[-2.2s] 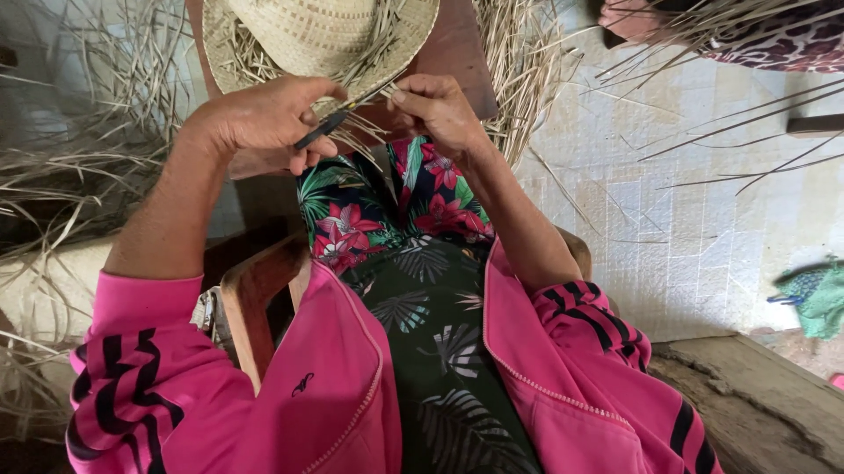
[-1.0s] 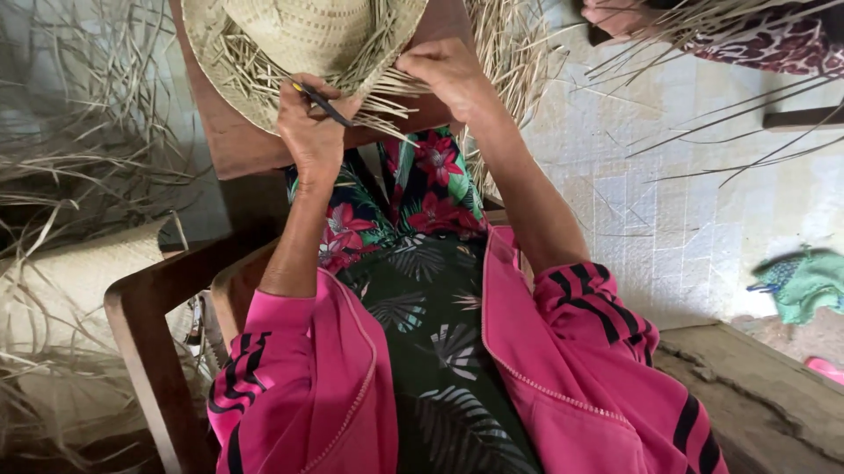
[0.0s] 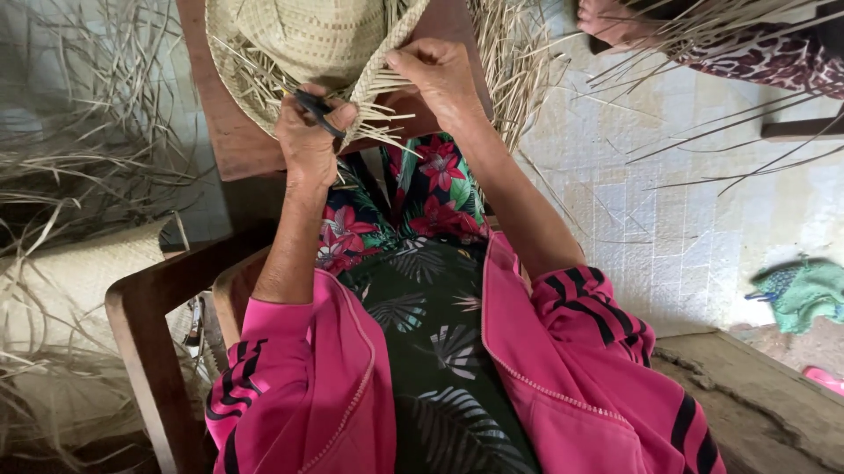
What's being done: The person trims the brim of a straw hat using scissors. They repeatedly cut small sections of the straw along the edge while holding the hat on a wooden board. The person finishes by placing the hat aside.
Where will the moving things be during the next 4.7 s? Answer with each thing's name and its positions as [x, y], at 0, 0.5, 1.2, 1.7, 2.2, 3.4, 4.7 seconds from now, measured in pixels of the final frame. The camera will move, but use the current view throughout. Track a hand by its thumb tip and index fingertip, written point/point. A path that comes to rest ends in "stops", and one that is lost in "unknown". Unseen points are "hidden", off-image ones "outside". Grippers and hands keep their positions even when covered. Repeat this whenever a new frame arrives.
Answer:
woven straw hat: [314, 43] [313, 48] [320, 53] [321, 60] [324, 52] [327, 42] [332, 48]
black and yellow scissors: [307, 104] [311, 102] [340, 106] [354, 113] [360, 115] [358, 123] [373, 128]
left hand: [353, 109]/[321, 94] [358, 111]/[326, 95] [378, 107]/[347, 97] [387, 110]/[358, 104] [370, 148]/[349, 119] [361, 154]/[365, 89] [376, 157]/[385, 109]
right hand: [388, 59]/[390, 65] [395, 84]/[393, 77] [415, 83]/[417, 96] [405, 83]/[410, 93] [421, 87]/[416, 97] [412, 80]/[408, 95] [416, 97]/[420, 113]

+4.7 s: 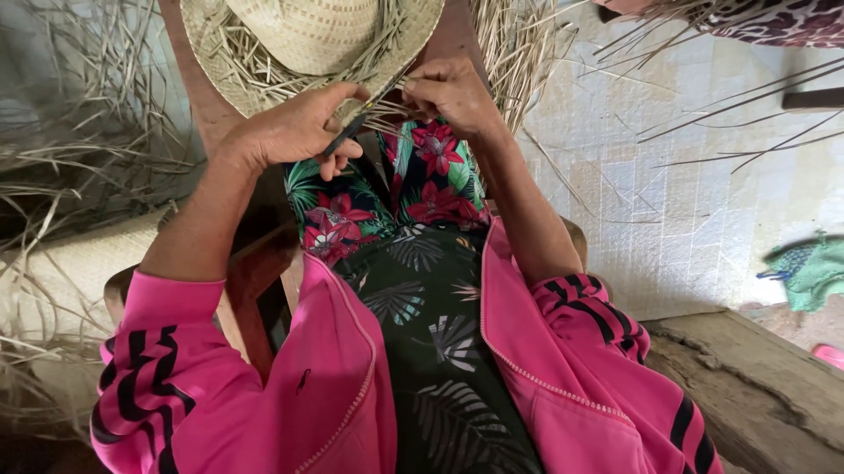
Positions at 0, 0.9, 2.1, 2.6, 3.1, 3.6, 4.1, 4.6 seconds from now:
woven straw hat: [311, 37] [307, 43] [306, 43] [292, 43] [290, 33] [291, 28] stops
black and yellow scissors: [357, 122] [341, 126] [351, 107] [338, 118] [331, 139] [323, 133] [322, 132] [326, 112]
left hand: [361, 153]/[371, 101] [356, 134]/[329, 100] [373, 109]/[343, 91] [359, 152]/[343, 84] [342, 177]/[329, 95] [335, 168]/[325, 84] [336, 165]/[332, 86] [333, 148]/[334, 77]

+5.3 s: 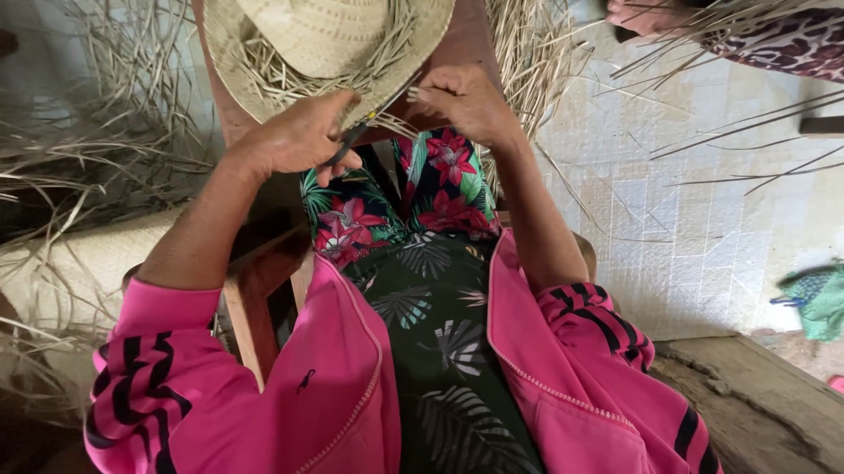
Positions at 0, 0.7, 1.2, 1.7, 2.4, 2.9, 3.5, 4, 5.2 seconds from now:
woven straw hat: [327, 39] [327, 53] [321, 53] [326, 53] [314, 53] [318, 45] [323, 41] [326, 39] [331, 37]
black and yellow scissors: [359, 128] [343, 124] [344, 93] [375, 108] [372, 99] [362, 147] [362, 135] [358, 121] [366, 120]
left hand: [357, 164]/[362, 99] [357, 129]/[341, 105] [379, 111]/[346, 85] [388, 115]/[367, 92] [392, 119]/[366, 85] [366, 180]/[361, 103] [369, 165]/[364, 93] [363, 152]/[366, 91] [362, 156]/[362, 88]
right hand: [416, 94]/[415, 107] [463, 29]/[469, 15] [408, 82]/[418, 96] [425, 83]/[429, 93] [421, 88]/[422, 106] [427, 77]/[418, 92] [426, 80]/[418, 93] [414, 84]/[410, 99] [418, 87]/[423, 107]

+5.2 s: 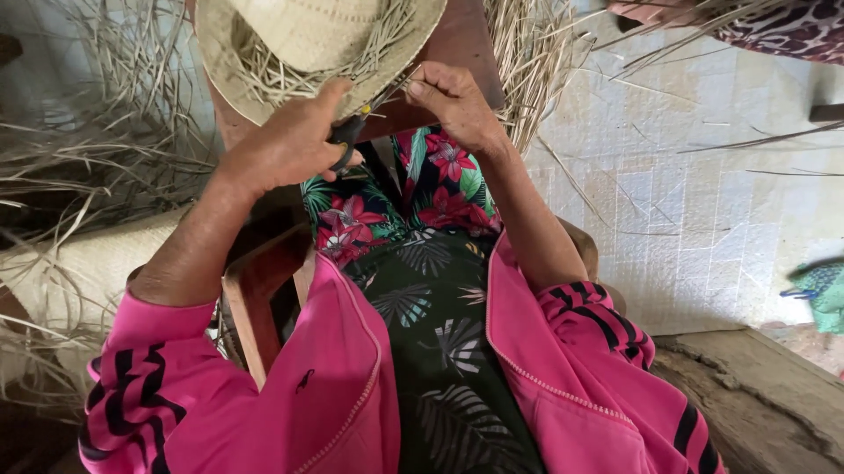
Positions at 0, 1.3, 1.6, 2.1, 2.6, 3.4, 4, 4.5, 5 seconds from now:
black and yellow scissors: [357, 120] [346, 120] [346, 121] [335, 137] [344, 135] [355, 96] [350, 103] [349, 139] [353, 138]
left hand: [354, 157]/[353, 87] [331, 150]/[358, 108] [343, 159]/[357, 104] [331, 169]/[343, 127] [347, 132]/[335, 113] [384, 109]/[351, 84] [376, 115]/[344, 95] [366, 165]/[364, 105] [364, 171]/[354, 87]
right hand: [409, 85]/[415, 106] [406, 88]/[413, 108] [403, 89]/[408, 107] [425, 79]/[430, 96] [458, 23]/[469, 40] [408, 66]/[431, 70] [414, 84]/[413, 89] [421, 79]/[421, 96] [418, 76]/[411, 88]

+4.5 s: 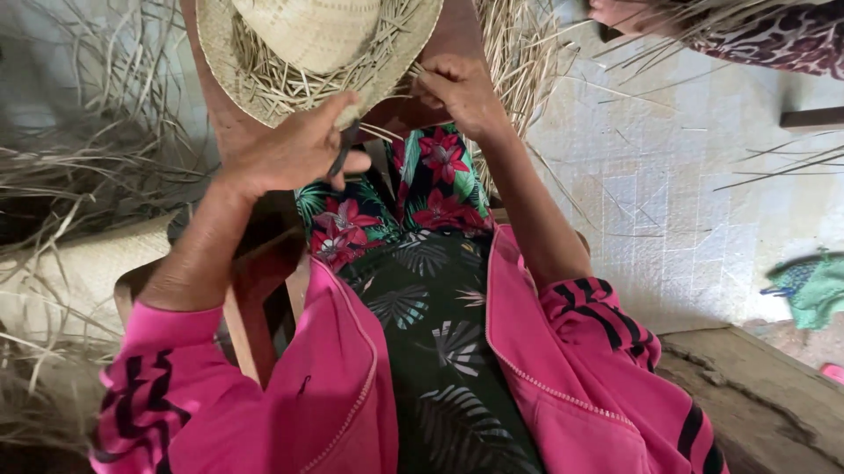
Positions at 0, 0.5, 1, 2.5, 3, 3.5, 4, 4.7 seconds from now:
black and yellow scissors: [350, 134] [355, 132] [355, 115] [335, 133] [320, 92] [354, 97] stops
left hand: [368, 159]/[365, 101] [367, 164]/[355, 83] [362, 146]/[359, 87] [338, 148]/[329, 110] [360, 118]/[330, 94] [379, 113]/[351, 92] stops
right hand: [419, 77]/[419, 94] [418, 72]/[411, 84] [413, 73]/[409, 93] [404, 22]/[429, 23] [413, 36]/[414, 52] [398, 78]/[414, 94] [441, 37]/[427, 20] [409, 83]/[413, 91]

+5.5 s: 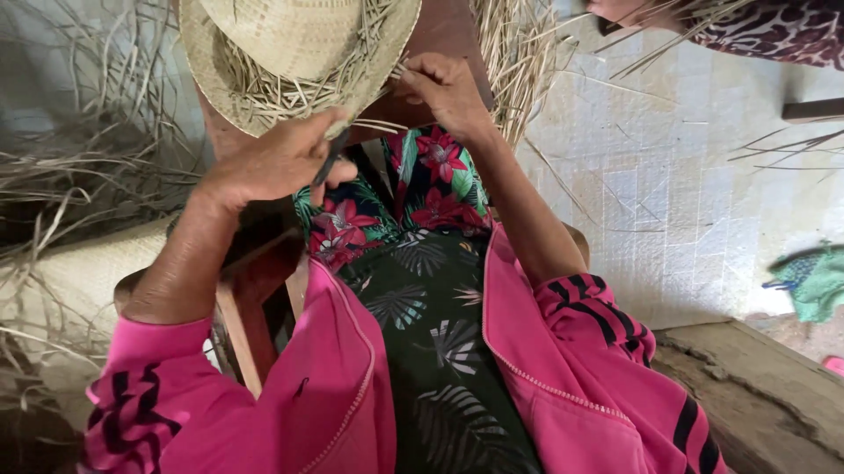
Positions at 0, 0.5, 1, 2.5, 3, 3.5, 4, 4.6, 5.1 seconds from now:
black and yellow scissors: [338, 142] [340, 137] [342, 123] [346, 124] [324, 88] [351, 97] [351, 94] [348, 147] [345, 138]
left hand: [354, 170]/[351, 112] [349, 173]/[338, 92] [351, 152]/[344, 79] [357, 131]/[335, 104] [360, 111]/[324, 86] [367, 113]/[343, 89] [368, 118]/[346, 85] [354, 179]/[356, 114] [352, 171]/[346, 98]
right hand: [404, 74]/[397, 83] [402, 73]/[395, 82] [396, 76]/[392, 89] [454, 11]/outside [391, 59]/[413, 82] [394, 79]/[403, 91] [406, 89]/[408, 100] [403, 75]/[407, 89] [404, 74]/[397, 84]

